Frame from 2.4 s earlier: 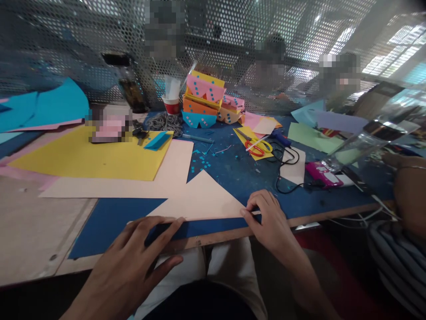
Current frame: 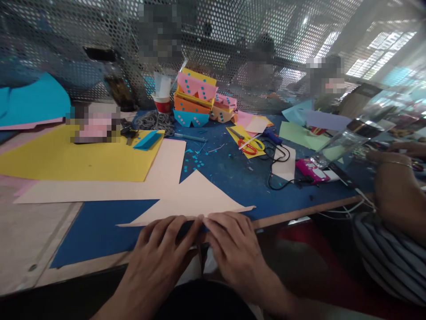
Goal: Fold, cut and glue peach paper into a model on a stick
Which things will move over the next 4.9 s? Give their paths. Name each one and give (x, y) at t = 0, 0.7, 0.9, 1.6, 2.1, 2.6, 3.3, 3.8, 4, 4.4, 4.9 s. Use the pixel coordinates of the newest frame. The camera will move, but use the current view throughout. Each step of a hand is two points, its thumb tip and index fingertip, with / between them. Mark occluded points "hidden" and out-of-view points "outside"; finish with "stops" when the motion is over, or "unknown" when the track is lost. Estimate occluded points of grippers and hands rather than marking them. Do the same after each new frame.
left hand: (188, 238)/(199, 219) (181, 245)/(191, 220) (165, 254)/(177, 232) (144, 236)/(156, 226) (143, 227)/(156, 226) (153, 215)/(152, 218) (175, 246)/(182, 218) (194, 244)/(194, 215) (185, 242)/(191, 218) (181, 240)/(192, 216) (172, 258)/(178, 226)
right hand: (216, 237)/(204, 218) (229, 231)/(219, 216) (239, 228)/(227, 215) (233, 215)/(230, 216) (232, 213)/(231, 216) (233, 206)/(233, 210) (233, 207)/(231, 208) (233, 213)/(226, 208) (195, 244)/(191, 219) (225, 226)/(218, 213) (237, 216)/(231, 212)

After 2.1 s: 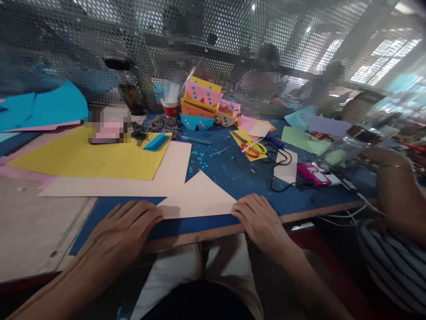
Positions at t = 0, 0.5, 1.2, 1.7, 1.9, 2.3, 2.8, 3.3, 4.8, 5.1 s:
left hand: (152, 221)/(163, 221) (161, 211)/(159, 214) (181, 240)/(187, 215) (198, 240)/(198, 212) (189, 237)/(196, 215) (186, 235)/(197, 213) (178, 252)/(184, 221) (160, 229)/(172, 218) (171, 238)/(186, 220) (193, 246)/(191, 214)
right hand: (235, 212)/(234, 215) (235, 206)/(236, 209) (236, 206)/(234, 208) (236, 211)/(229, 207) (200, 239)/(196, 215) (228, 224)/(221, 211) (239, 215)/(233, 211) (238, 209)/(235, 211) stops

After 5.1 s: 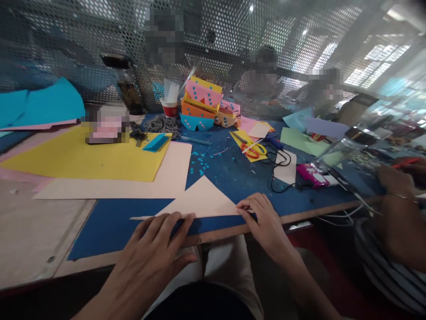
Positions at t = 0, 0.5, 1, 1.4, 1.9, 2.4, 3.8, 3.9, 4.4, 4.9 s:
left hand: (196, 248)/(193, 215) (196, 241)/(195, 219) (188, 240)/(194, 216) (183, 249)/(186, 218) (163, 230)/(176, 219) (168, 220)/(173, 218) (196, 239)/(198, 214) (199, 238)/(197, 213) (203, 247)/(196, 215) (189, 246)/(186, 213)
right hand: (241, 208)/(238, 209) (202, 235)/(196, 216) (219, 235)/(211, 218) (240, 231)/(229, 219) (237, 216)/(232, 212) (237, 213)/(233, 215) (236, 204)/(234, 207) (237, 205)/(233, 206) (203, 239)/(199, 214) (240, 231)/(231, 214)

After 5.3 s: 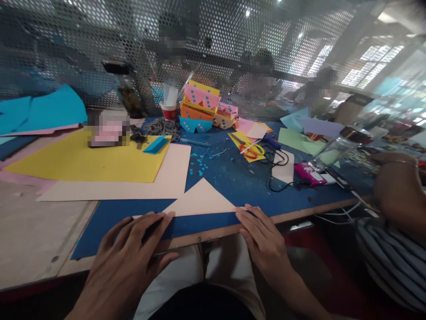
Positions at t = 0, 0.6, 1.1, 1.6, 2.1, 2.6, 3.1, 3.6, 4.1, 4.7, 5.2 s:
peach paper triangle with rolled edge: (203, 201) (204, 201) (203, 202) (205, 206) (203, 213) (202, 211) (186, 198) (207, 198) (218, 223) (219, 215) (219, 211)
left hand: (175, 252)/(173, 214) (176, 244)/(169, 213) (174, 240)/(169, 215) (173, 239)/(170, 217) (172, 242)/(168, 219) (165, 244)/(164, 215) (189, 242)/(194, 226) (195, 228)/(186, 243) (199, 225)/(197, 231) (205, 207)/(202, 211) (211, 200)/(204, 205)
right hand: (245, 229)/(237, 213) (242, 229)/(236, 215) (239, 231)/(237, 216) (240, 231)/(238, 220) (249, 234)/(241, 235) (252, 222)/(250, 224) (223, 270)/(210, 273) (237, 219)/(247, 195) (225, 191)/(224, 190) (224, 190)/(228, 196) (228, 184)/(231, 194)

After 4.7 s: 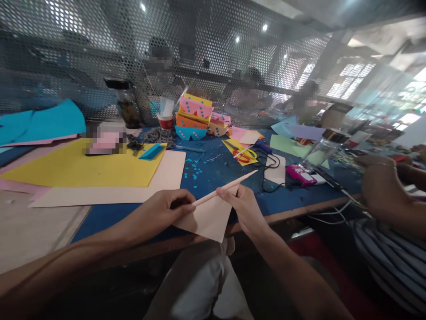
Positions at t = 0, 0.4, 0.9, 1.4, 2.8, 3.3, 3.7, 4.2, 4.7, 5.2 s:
peach paper triangle with rolled edge: (212, 214) (211, 210) (208, 209) (206, 210) (203, 216) (202, 215) (201, 214) (204, 213) stops
blue hot glue gun: (264, 148) (264, 148) (264, 148) (264, 148) (264, 148) (264, 148) (264, 148) (264, 148) (273, 145) (283, 143)
left hand: (197, 207)/(195, 212) (203, 199)/(197, 206) (199, 197)/(195, 204) (194, 197)/(194, 199) stops
right hand: (215, 188)/(220, 196) (220, 183)/(223, 194) (218, 182)/(222, 195) (228, 177)/(229, 187) (207, 195)/(208, 199) (207, 195)/(208, 197) (206, 196)/(207, 197) (254, 150)/(253, 152) unknown

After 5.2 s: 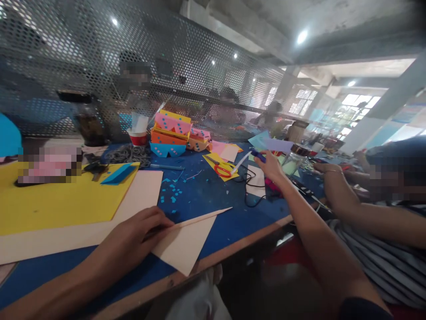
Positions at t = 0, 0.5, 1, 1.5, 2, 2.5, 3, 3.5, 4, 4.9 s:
blue hot glue gun: (260, 157) (227, 179) (200, 208) (201, 220) (198, 226) (191, 224) (190, 224) (193, 224) (199, 224) (209, 221)
left hand: (171, 229)/(172, 230) (171, 228)/(175, 227) (162, 230)/(169, 233) (162, 229)/(169, 231) (164, 226)/(168, 230) stops
right hand: (255, 158)/(259, 154) (228, 182)/(226, 185) (208, 219)/(207, 215) (209, 233)/(210, 228) (207, 240)/(209, 229) (204, 238)/(201, 225) (203, 237)/(200, 225) (205, 237)/(202, 226) (209, 236)/(206, 225) (217, 233)/(217, 224)

